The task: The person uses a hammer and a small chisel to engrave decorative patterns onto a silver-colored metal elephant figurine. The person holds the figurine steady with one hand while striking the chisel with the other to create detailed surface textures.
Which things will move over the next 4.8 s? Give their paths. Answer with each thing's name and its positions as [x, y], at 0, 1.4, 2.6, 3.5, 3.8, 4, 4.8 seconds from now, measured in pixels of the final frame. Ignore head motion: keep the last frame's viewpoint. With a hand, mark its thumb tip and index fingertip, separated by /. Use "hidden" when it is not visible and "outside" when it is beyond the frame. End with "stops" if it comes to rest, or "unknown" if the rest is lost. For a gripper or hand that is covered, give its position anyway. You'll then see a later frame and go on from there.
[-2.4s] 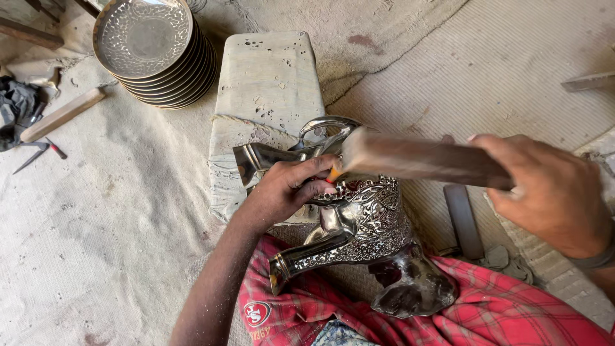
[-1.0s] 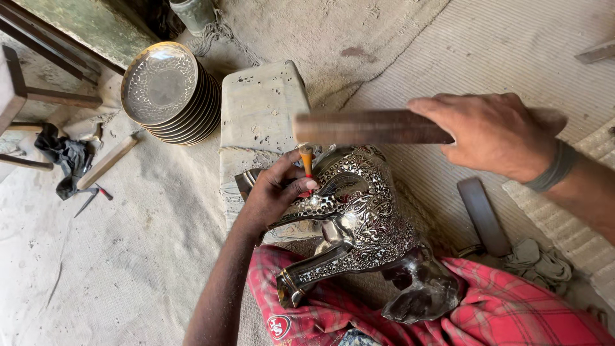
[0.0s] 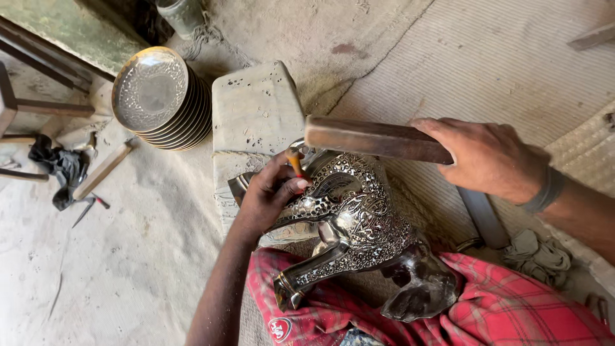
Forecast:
wooden mallet stick: [408, 143] [406, 113] [438, 165] [439, 181] [468, 135] [433, 170] [437, 166]
small orange-handled chisel: [297, 166] [303, 166] [327, 176] [311, 199] [316, 203] stops
left hand: [305, 186]/[300, 150] [303, 188]/[308, 154] [328, 198]/[332, 166] [317, 213]/[311, 194] [322, 216]/[313, 197] [325, 216]/[317, 193] [319, 214]/[310, 195]
right hand: [437, 161]/[418, 121] [430, 147]/[417, 109] [458, 186]/[456, 146] [462, 199]/[449, 158] [449, 188]/[454, 161] [455, 174]/[443, 139] [462, 190]/[454, 147]

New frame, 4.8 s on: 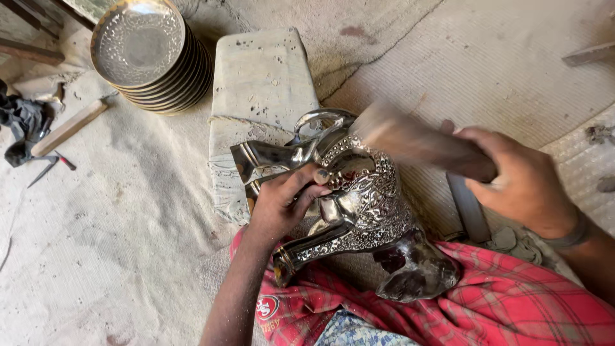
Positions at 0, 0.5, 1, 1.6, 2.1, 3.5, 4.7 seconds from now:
wooden mallet stick: [447, 152] [444, 162] [443, 156] [441, 158] [439, 149] [432, 154] [435, 146]
small orange-handled chisel: [323, 179] [327, 178] [319, 166] [323, 170] [317, 173] [323, 162] [329, 165]
left hand: [323, 191]/[317, 170] [322, 192]/[320, 167] [323, 183]/[315, 153] [322, 184]/[320, 155] [315, 186]/[316, 158] [335, 176]/[323, 146] [339, 175]/[328, 145]
right hand: [467, 178]/[467, 134] [466, 175]/[467, 135] [463, 172]/[455, 137] [462, 169]/[456, 134] [459, 179]/[468, 133] [463, 179]/[456, 135] [463, 167]/[458, 123]

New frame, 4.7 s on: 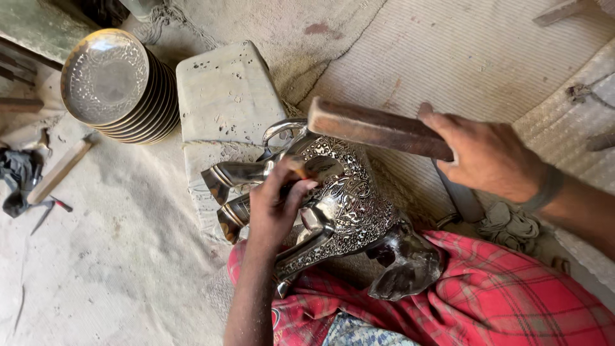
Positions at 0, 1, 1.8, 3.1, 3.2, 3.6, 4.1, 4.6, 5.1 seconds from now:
wooden mallet stick: [406, 135] [414, 151] [436, 174] [427, 160] [419, 125] [422, 142] [422, 149] [414, 142] [418, 149]
small orange-handled chisel: [301, 172] [317, 178] [322, 180] [307, 177] [309, 176] [307, 175] [306, 178] [307, 179] [306, 187]
left hand: [313, 179]/[296, 152] [322, 189]/[311, 161] [326, 189]/[320, 164] [315, 186]/[302, 162] [316, 186]/[301, 161] [313, 185]/[301, 159] [312, 189]/[301, 165] [313, 191]/[304, 163] [311, 197]/[302, 176]
right hand: [438, 151]/[424, 108] [441, 175]/[437, 132] [449, 189]/[458, 152] [447, 171]/[431, 141] [431, 173]/[432, 130] [447, 165]/[454, 121] [444, 160]/[436, 131] [445, 170]/[456, 127] [447, 175]/[438, 131]

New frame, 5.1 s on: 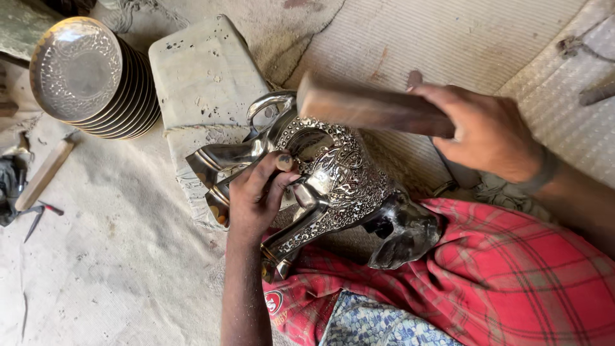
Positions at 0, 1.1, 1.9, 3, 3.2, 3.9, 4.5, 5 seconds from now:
wooden mallet stick: [399, 112] [416, 141] [416, 147] [415, 97] [372, 111] [245, 96] [280, 120] [298, 153]
small orange-handled chisel: [287, 165] hidden [186, 264] [244, 188] [243, 189] [255, 179] stops
silver metal elephant figurine: [330, 183] [329, 190] [331, 167] [339, 182] [336, 181] [346, 172] stops
left hand: [294, 175]/[281, 155] [307, 176]/[301, 158] [195, 264]/[176, 261] [265, 193]/[236, 182] [265, 189]/[235, 181] [268, 187]/[244, 171] [269, 185]/[249, 175] [269, 184]/[256, 178]
right hand: [432, 136]/[417, 89] [441, 137]/[424, 116] [426, 172]/[430, 136] [423, 160]/[425, 113] [408, 148]/[394, 96] [318, 147]/[245, 103] [355, 147]/[295, 107] [360, 153]/[298, 124]

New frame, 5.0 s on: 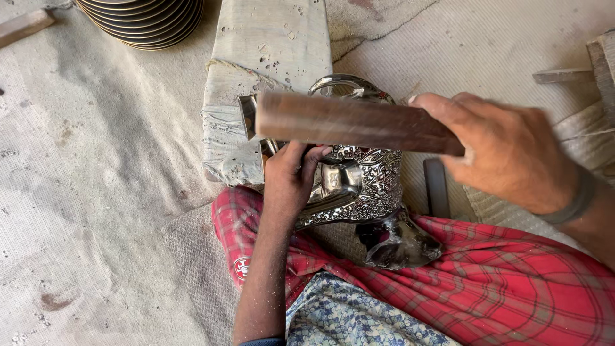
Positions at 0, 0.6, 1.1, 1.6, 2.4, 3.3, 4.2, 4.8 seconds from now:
wooden mallet stick: [389, 128] [379, 86] [367, 108] [369, 75] [371, 133] [431, 124] [335, 29] [376, 93]
small orange-handled chisel: [317, 138] [318, 137] [315, 140] [309, 145] hidden [291, 131] [302, 131] [305, 137]
left hand: [325, 149]/[317, 138] [322, 150]/[317, 131] [321, 151]/[310, 129] [315, 153]/[305, 131] [320, 157]/[312, 143] [310, 140]/[288, 121] [318, 140]/[296, 121] [317, 141]/[300, 129]
right hand: [438, 149]/[420, 102] [431, 144]/[420, 88] [411, 124]/[397, 73] [415, 135]/[410, 81] [425, 134]/[406, 96] [464, 158]/[456, 107] [399, 90]/[377, 10] [421, 105]/[386, 57]

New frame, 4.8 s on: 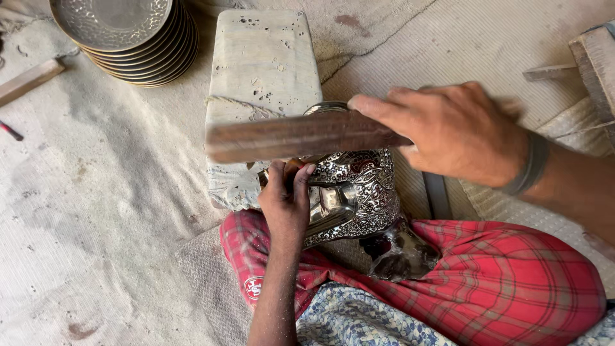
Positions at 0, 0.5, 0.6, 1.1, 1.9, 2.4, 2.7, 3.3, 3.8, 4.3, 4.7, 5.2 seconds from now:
wooden mallet stick: [356, 130] [344, 131] [340, 134] [335, 128] [316, 96] [374, 137] [371, 139] [425, 161] [357, 50] [319, 83] [334, 111] [331, 101]
small orange-handled chisel: [296, 164] [297, 163] [297, 165] [296, 162] [298, 165] [296, 165] [296, 168] [287, 152] stops
left hand: [307, 167]/[290, 157] [308, 168]/[296, 165] [307, 169]/[294, 160] [308, 169]/[295, 161] [307, 173]/[289, 153] [307, 171]/[293, 163] [306, 173]/[295, 162] [304, 163]/[279, 145] [303, 160]/[278, 142] [302, 160]/[278, 142] [300, 161]/[279, 144] [303, 164]/[284, 144]
right hand: [398, 137]/[362, 100] [396, 131]/[358, 102] [385, 140]/[356, 102] [388, 134]/[354, 104] [388, 148]/[370, 97] [402, 135]/[368, 104] [399, 139]/[369, 106] [457, 179]/[437, 140] [389, 115]/[377, 63] [378, 127]/[353, 72] [381, 123]/[351, 80] [388, 131]/[365, 80]

